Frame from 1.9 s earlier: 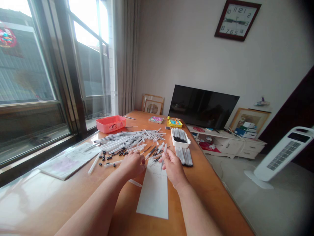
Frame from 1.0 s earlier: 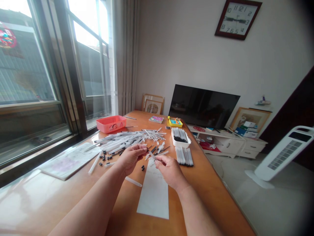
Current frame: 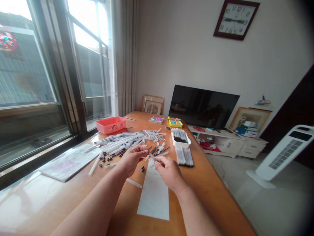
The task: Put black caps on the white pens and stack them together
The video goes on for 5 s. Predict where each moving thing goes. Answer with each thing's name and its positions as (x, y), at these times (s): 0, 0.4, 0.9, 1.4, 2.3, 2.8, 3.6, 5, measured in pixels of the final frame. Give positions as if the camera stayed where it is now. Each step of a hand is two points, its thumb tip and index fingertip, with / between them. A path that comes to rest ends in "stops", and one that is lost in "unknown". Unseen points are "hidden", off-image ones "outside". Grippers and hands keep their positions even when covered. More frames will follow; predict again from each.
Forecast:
left hand: (150, 152)/(148, 151) (149, 151)/(148, 151) (150, 149)/(148, 152) (148, 147)/(149, 148) (149, 147)/(151, 150) (150, 149)/(150, 149) (150, 149)/(151, 149) (144, 145)/(145, 148)
right hand: (155, 163)/(153, 161) (156, 160)/(152, 163) (153, 162)/(154, 160) (155, 158)/(151, 163) (154, 158)/(151, 165) (154, 158)/(151, 166) (152, 161)/(151, 164) (161, 156)/(158, 160)

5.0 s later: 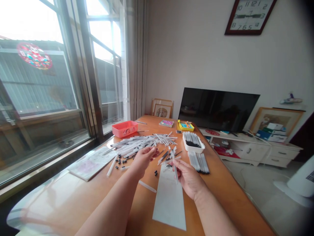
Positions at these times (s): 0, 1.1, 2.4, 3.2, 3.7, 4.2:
white pen: (175, 165) (184, 161) (185, 156) (184, 157) (183, 157) (180, 156)
left hand: (158, 149)/(158, 152) (152, 156)/(156, 152) (170, 159)/(170, 161) (172, 161)/(172, 164) (172, 161)/(172, 163) (168, 160)/(168, 162)
right hand: (175, 160)/(172, 164) (184, 155)/(181, 159) (189, 152)/(188, 154) (186, 154)/(186, 157) stops

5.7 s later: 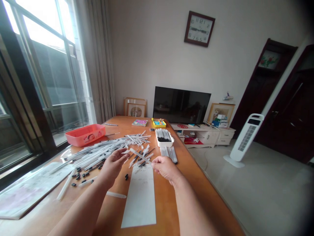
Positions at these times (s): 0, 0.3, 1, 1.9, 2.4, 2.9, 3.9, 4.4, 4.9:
white pen: (141, 157) (153, 156) (173, 155) (171, 153) hidden hidden hidden hidden hidden
white pen: hidden hidden hidden (119, 158) (120, 157) (130, 156) (153, 153) (157, 151) (165, 150)
left hand: (130, 153)/(128, 150) (128, 152)/(126, 151) (124, 152)/(123, 152) (106, 154)/(106, 153) (112, 164)/(114, 165) unknown

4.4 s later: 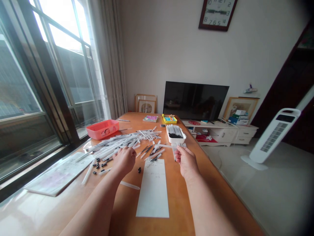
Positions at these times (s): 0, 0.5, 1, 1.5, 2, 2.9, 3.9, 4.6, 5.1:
white pen: (169, 147) (177, 146) (175, 148) (155, 155) (152, 157) (153, 155) (151, 161) stops
small black pen cap: (139, 170) (139, 170) (139, 170) (139, 170) (139, 170) (139, 169) (138, 152) stops
left hand: (133, 154)/(135, 157) (138, 153)/(139, 155) (139, 153)/(140, 156) (141, 149)/(140, 152) (144, 149)/(145, 147) (136, 170)/(141, 169) (139, 153)/(137, 151) stops
right hand: (177, 146)/(177, 150) (185, 145)/(186, 149) (183, 146)/(184, 149) (164, 156)/(166, 157) (155, 164)/(156, 164) (157, 163)/(157, 163) (156, 167)/(157, 167) stops

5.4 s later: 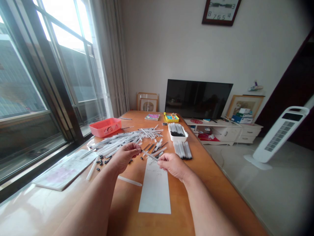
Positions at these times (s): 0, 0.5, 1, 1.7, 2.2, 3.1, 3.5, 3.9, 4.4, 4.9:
white pen: (153, 157) (152, 155) (151, 154) (150, 152) (148, 151) (148, 151) (148, 151) (148, 155) (147, 155) (149, 161)
left hand: (142, 150)/(141, 150) (141, 147)/(140, 149) (141, 147)/(139, 144) (139, 143)/(141, 146) (139, 143)/(141, 142) (138, 143)/(140, 140) (138, 142)/(140, 140) (138, 142)/(140, 141) (139, 142)/(140, 141) (144, 147)/(148, 146)
right hand: (158, 163)/(159, 164) (158, 161)/(159, 161) (157, 154)/(158, 160) (156, 153)/(156, 159) (154, 153)/(154, 161) (154, 153)/(154, 161) (154, 151)/(153, 161) (153, 151)/(150, 165) (151, 157)/(149, 164) (148, 160)/(149, 166)

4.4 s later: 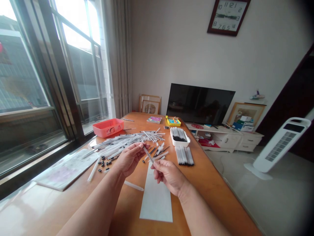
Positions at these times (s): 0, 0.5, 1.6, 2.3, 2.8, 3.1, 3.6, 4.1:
white pen: (152, 159) (153, 166) (170, 156) stops
left hand: (143, 146)/(145, 144) (149, 150)/(152, 150) (122, 145)/(121, 143) (130, 150)/(133, 148) (132, 149)/(134, 148) (131, 157)/(134, 155) (134, 162)/(136, 162) (142, 151)/(143, 150)
right hand: (155, 162)/(153, 169) (153, 164)/(152, 170) (169, 152)/(168, 156) stops

